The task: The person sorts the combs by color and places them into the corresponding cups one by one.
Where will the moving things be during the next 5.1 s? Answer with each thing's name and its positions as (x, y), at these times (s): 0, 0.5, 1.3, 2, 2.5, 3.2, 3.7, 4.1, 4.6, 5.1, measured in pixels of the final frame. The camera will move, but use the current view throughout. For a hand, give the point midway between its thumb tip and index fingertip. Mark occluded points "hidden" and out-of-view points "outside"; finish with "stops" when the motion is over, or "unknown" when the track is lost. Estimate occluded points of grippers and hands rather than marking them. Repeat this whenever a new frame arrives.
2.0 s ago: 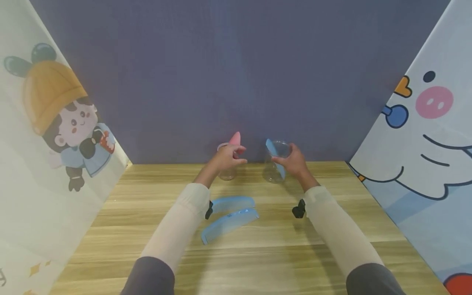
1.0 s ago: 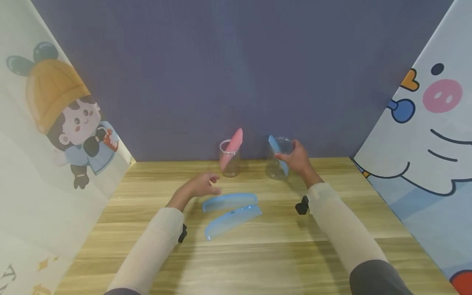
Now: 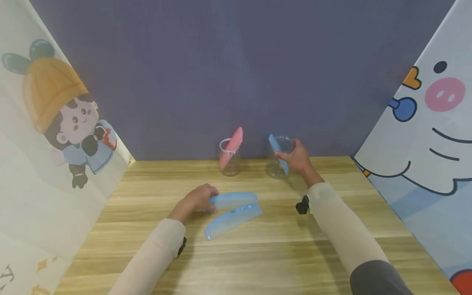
blue plastic comb: (232, 199) (233, 198) (233, 195) (235, 185) (237, 176) (243, 157) (252, 143) (260, 137) (266, 135) (279, 153)
left hand: (219, 206) (218, 204) (219, 198) (223, 183) (226, 173) (232, 155) (241, 141) (251, 133) (257, 123) (263, 132)

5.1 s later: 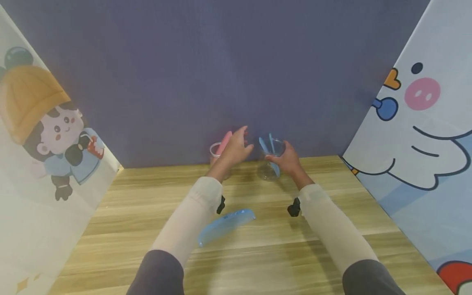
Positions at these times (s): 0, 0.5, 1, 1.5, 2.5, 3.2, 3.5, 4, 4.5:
blue plastic comb: (226, 225) (226, 225) (226, 225) (226, 225) (226, 223) (227, 223) (228, 222) (229, 218) (230, 213)
left hand: (252, 135) (245, 150) (232, 165) (221, 187) (216, 231) (213, 234) (212, 231) (215, 225) (212, 219)

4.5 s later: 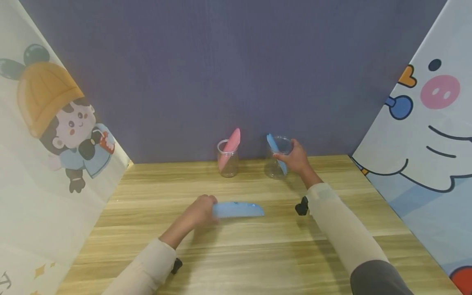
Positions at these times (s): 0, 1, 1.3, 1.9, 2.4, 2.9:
blue plastic comb: (237, 210) (240, 191) (241, 183) (242, 157) (254, 143) (263, 138)
left hand: (219, 215) (228, 190) (229, 181) (230, 155) (242, 140) (255, 132)

